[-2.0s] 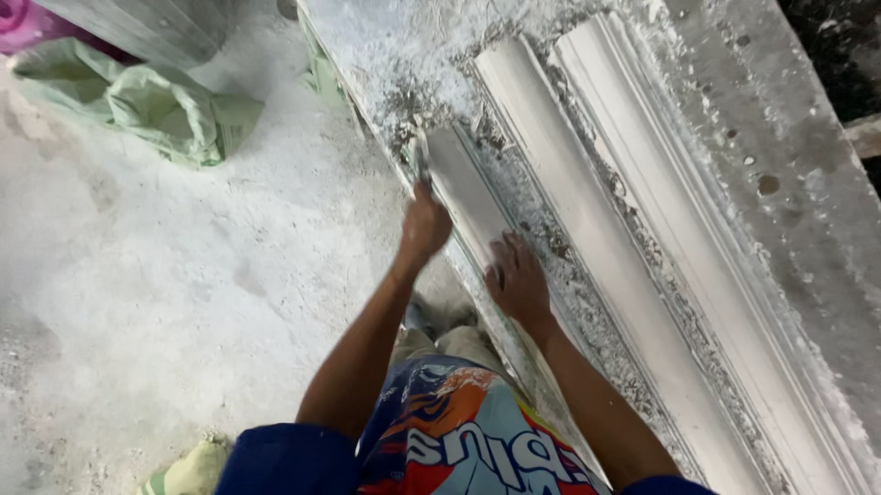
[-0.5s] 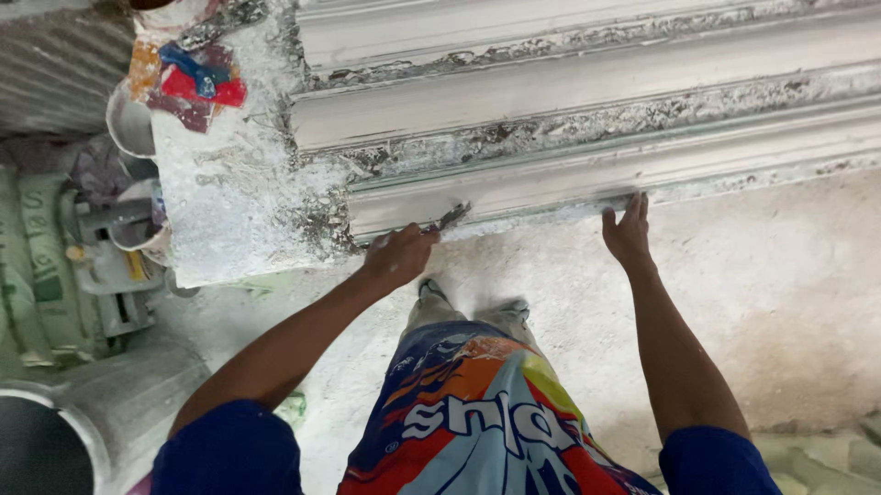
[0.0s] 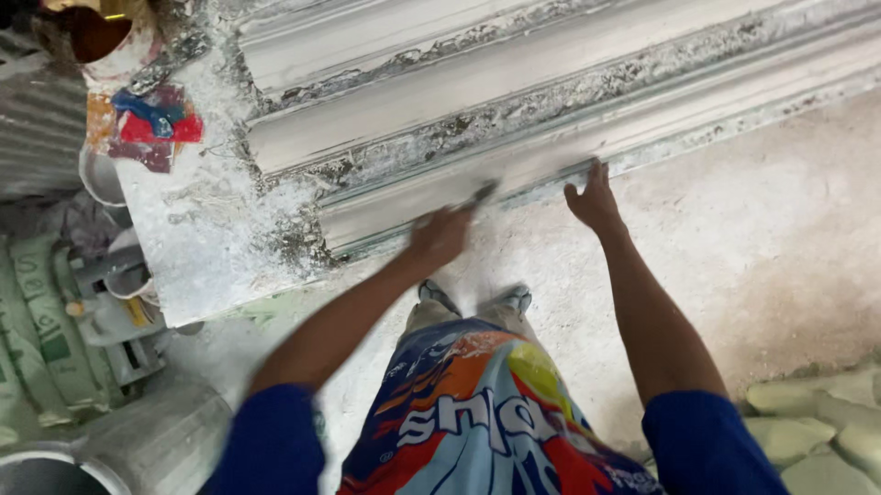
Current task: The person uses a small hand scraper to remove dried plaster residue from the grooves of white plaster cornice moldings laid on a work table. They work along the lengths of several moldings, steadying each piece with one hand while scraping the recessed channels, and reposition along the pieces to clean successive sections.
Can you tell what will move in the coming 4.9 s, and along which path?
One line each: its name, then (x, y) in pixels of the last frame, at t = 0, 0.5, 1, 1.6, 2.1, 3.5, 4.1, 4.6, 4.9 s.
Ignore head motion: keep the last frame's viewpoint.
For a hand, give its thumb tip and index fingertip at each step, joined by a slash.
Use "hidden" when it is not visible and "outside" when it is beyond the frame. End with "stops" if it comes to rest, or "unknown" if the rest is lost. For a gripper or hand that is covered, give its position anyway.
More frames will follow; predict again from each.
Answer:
small metal hand scraper: (476, 199) (524, 186) (513, 188) (676, 125) (723, 112) (765, 91) (760, 90) (800, 84) outside
left hand: (462, 226)/(472, 210) (514, 204)/(523, 183) (486, 212)/(494, 204) (645, 159)/(645, 156) (692, 146)/(694, 141) (739, 124)/(740, 113) (753, 116)/(755, 104) (785, 122)/(788, 108) outside
right hand: (558, 178)/(597, 145) (564, 191)/(595, 149) (640, 222)/(654, 204) (736, 161)/(744, 139) (762, 142)/(774, 120) (826, 114)/(819, 99) (862, 86)/outside outside outside

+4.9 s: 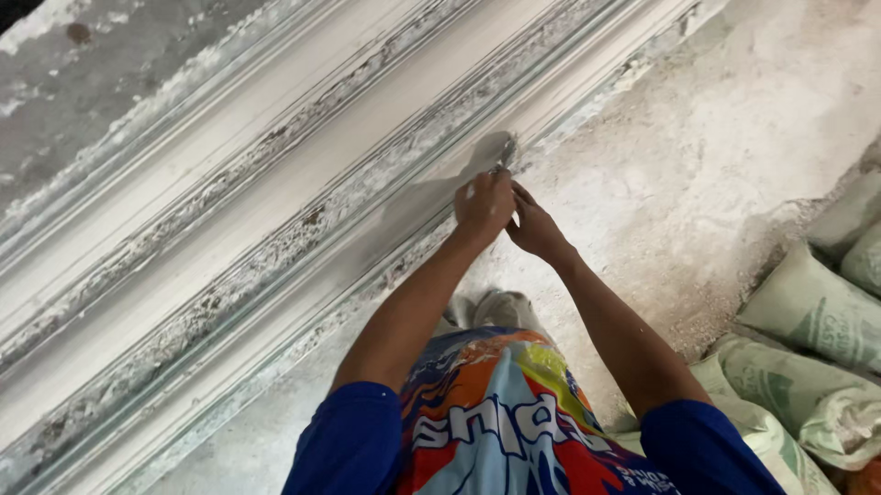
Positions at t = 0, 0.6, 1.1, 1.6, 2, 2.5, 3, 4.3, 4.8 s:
small metal hand scraper: (504, 157) (553, 109) (542, 121) (610, 83) (630, 58) (629, 46) (650, 32) outside (515, 234)
left hand: (508, 193)/(509, 174) (550, 141)/(553, 128) (541, 160)/(542, 148) (602, 121)/(603, 112) (629, 96)/(628, 87) (629, 76)/(624, 69) (638, 72)/(636, 67) (761, 19)/outside (542, 243)/(527, 247)
right hand: (503, 214)/(500, 186) (610, 148)/(604, 133) (607, 86)/(640, 39) (664, 100)/(682, 67) (690, 58)/(707, 25) (715, 14)/outside (696, 21)/outside (762, 48)/(752, 38) (621, 130)/(599, 134)

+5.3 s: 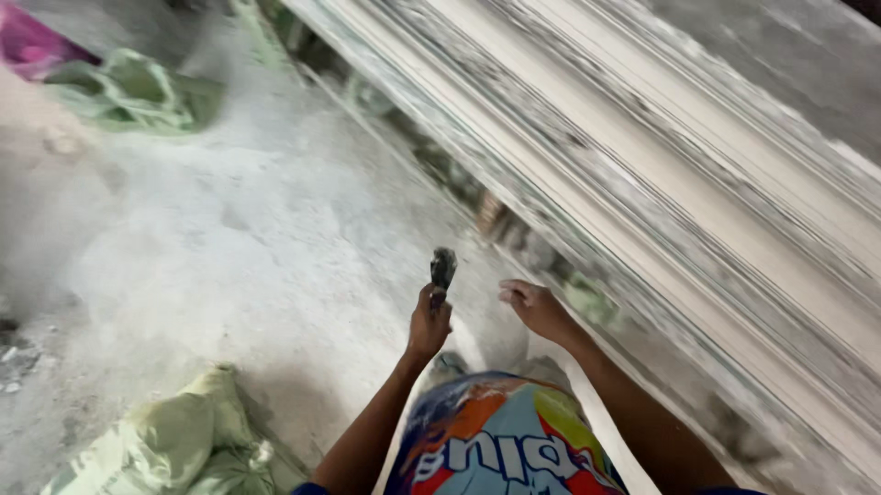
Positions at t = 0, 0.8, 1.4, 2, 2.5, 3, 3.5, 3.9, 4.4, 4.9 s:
small metal hand scraper: (440, 276) (378, 35) outside outside outside outside (422, 7) outside (441, 20) (531, 85)
left hand: (445, 302)/(436, 286) (368, 37)/(374, 47) outside outside outside outside outside outside outside/(440, 11) (512, 69)/(527, 80)
right hand: (511, 293)/(503, 288) (389, 63)/(390, 39) outside (404, 25)/(414, 8) (457, 94)/(484, 90) (459, 92)/(484, 90) (457, 93)/(484, 90) (462, 108)/(490, 102) (454, 110)/(483, 98) (453, 111)/(479, 103)

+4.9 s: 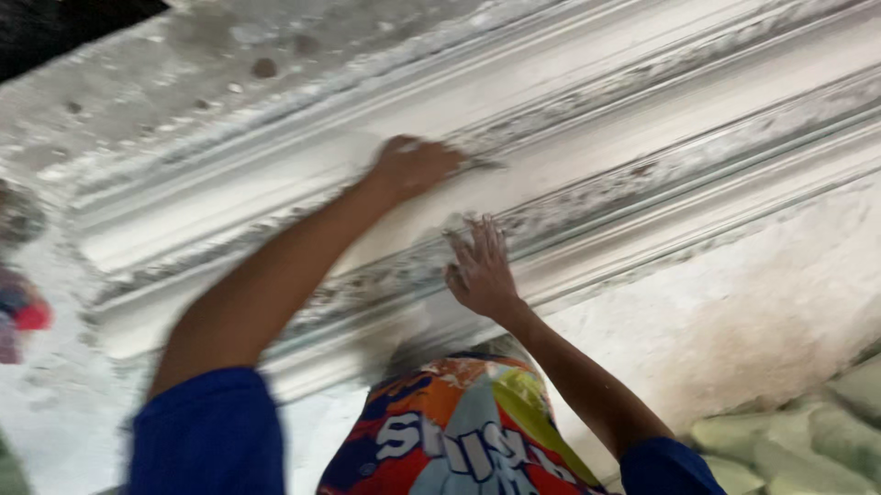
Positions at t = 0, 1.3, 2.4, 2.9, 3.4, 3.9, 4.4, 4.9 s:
small metal hand scraper: (474, 164) (514, 147) (656, 90) outside outside outside outside outside
left hand: (445, 178)/(458, 162) (493, 161)/(500, 145) (620, 105)/(631, 86) outside (874, 12)/(872, 0) outside outside outside
right hand: (455, 267)/(460, 232) (638, 187)/(657, 150) (816, 112)/(840, 85) (834, 122)/(861, 84) outside outside outside outside

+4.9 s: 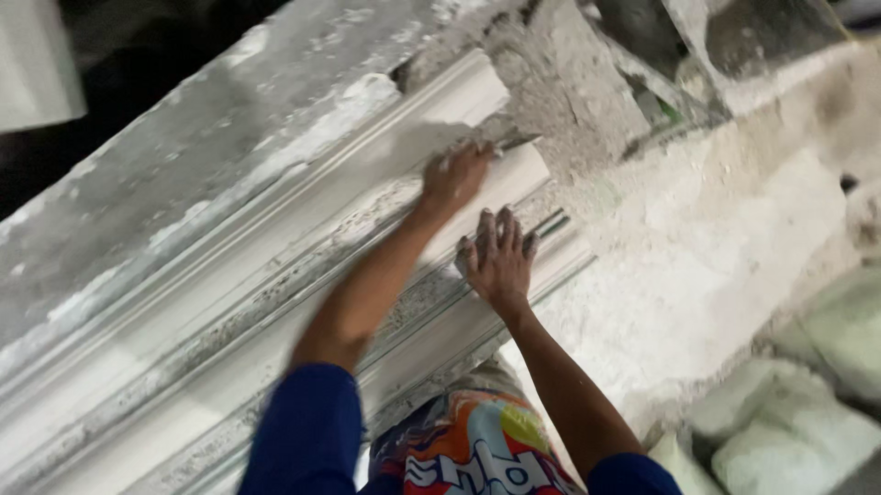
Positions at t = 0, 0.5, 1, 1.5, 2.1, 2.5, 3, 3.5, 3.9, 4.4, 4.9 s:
small metal hand scraper: (507, 143) (300, 358) outside outside outside outside outside outside outside outside outside
left hand: (487, 160)/(496, 141) (308, 392)/(306, 380) outside outside outside outside outside outside outside outside outside
right hand: (469, 242)/(490, 210) (479, 219)/(483, 197) outside outside outside outside outside outside outside outside outside

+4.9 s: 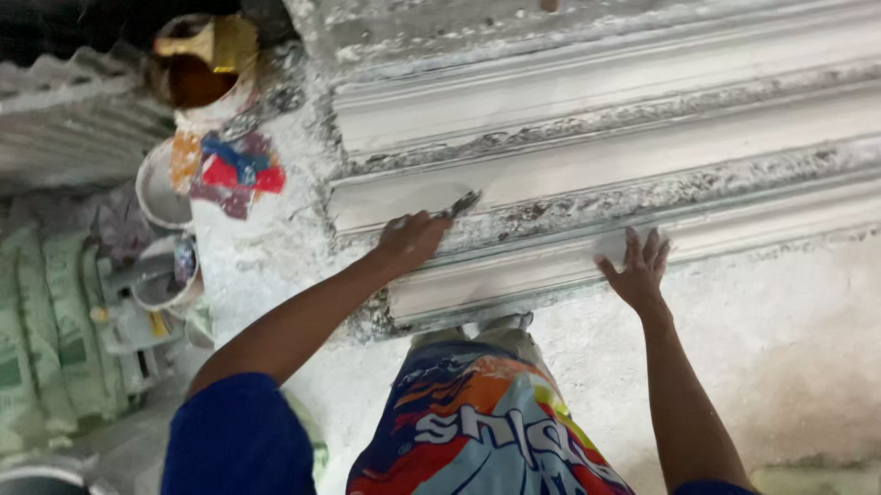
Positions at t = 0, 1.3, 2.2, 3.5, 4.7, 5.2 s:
small metal hand scraper: (458, 208) (545, 190) (685, 163) (771, 149) (793, 143) (812, 139)
left hand: (429, 237)/(441, 224) (528, 211)/(518, 216) (648, 195)/(654, 184) (737, 174)/(734, 171) (786, 165)/(781, 165) (804, 151)/(786, 156)
right hand: (593, 258)/(628, 221) (603, 276)/(633, 243) (717, 238)/(767, 202) (807, 225)/(815, 198) outside (879, 216)/outside

